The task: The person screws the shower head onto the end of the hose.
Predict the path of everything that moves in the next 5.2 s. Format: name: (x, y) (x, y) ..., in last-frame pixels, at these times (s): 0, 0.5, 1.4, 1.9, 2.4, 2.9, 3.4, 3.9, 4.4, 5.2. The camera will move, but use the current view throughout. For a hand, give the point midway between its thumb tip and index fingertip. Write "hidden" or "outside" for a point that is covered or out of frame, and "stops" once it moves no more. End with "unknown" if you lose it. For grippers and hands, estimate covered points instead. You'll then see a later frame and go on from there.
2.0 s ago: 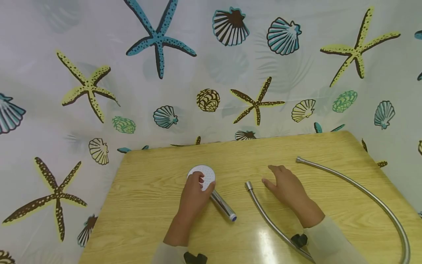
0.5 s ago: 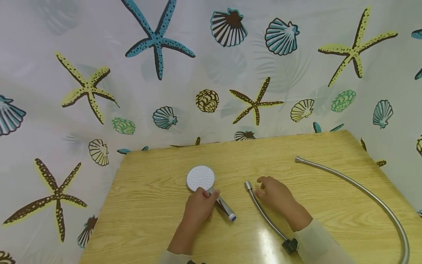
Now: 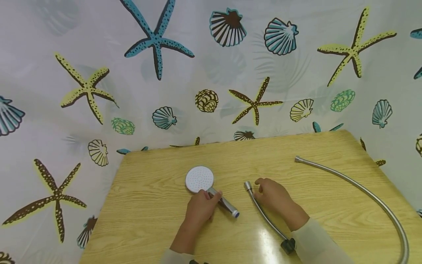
chrome shower head with white face: (209, 188) (211, 189) (212, 188) (212, 186) (209, 183) (205, 178) (200, 173) (198, 172) (196, 170) (199, 168)
left hand: (205, 191) (206, 194) (205, 192) (205, 189) (205, 184) (204, 178) (201, 174) (200, 171) (199, 169) (201, 167)
right hand: (239, 184) (238, 186) (238, 189) (238, 186) (238, 182) (238, 179) (237, 177) (234, 176) (233, 176) (230, 180)

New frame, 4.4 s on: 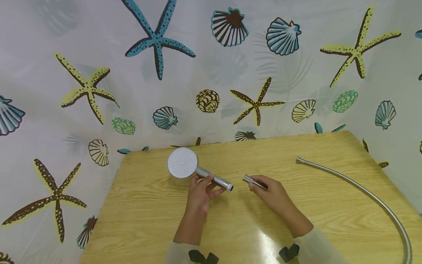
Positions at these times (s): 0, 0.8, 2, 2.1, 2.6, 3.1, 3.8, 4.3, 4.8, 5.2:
right hand: (234, 177) (230, 181) (228, 186) stops

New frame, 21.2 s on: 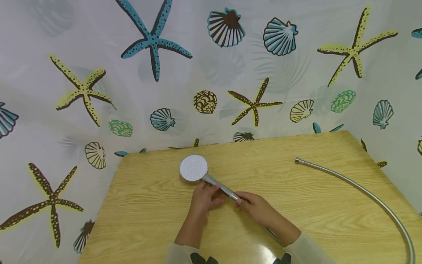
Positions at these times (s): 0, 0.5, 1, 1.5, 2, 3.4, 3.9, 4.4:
right hand: (222, 190) (223, 190) (222, 191) (222, 191) (222, 191) (220, 197) stops

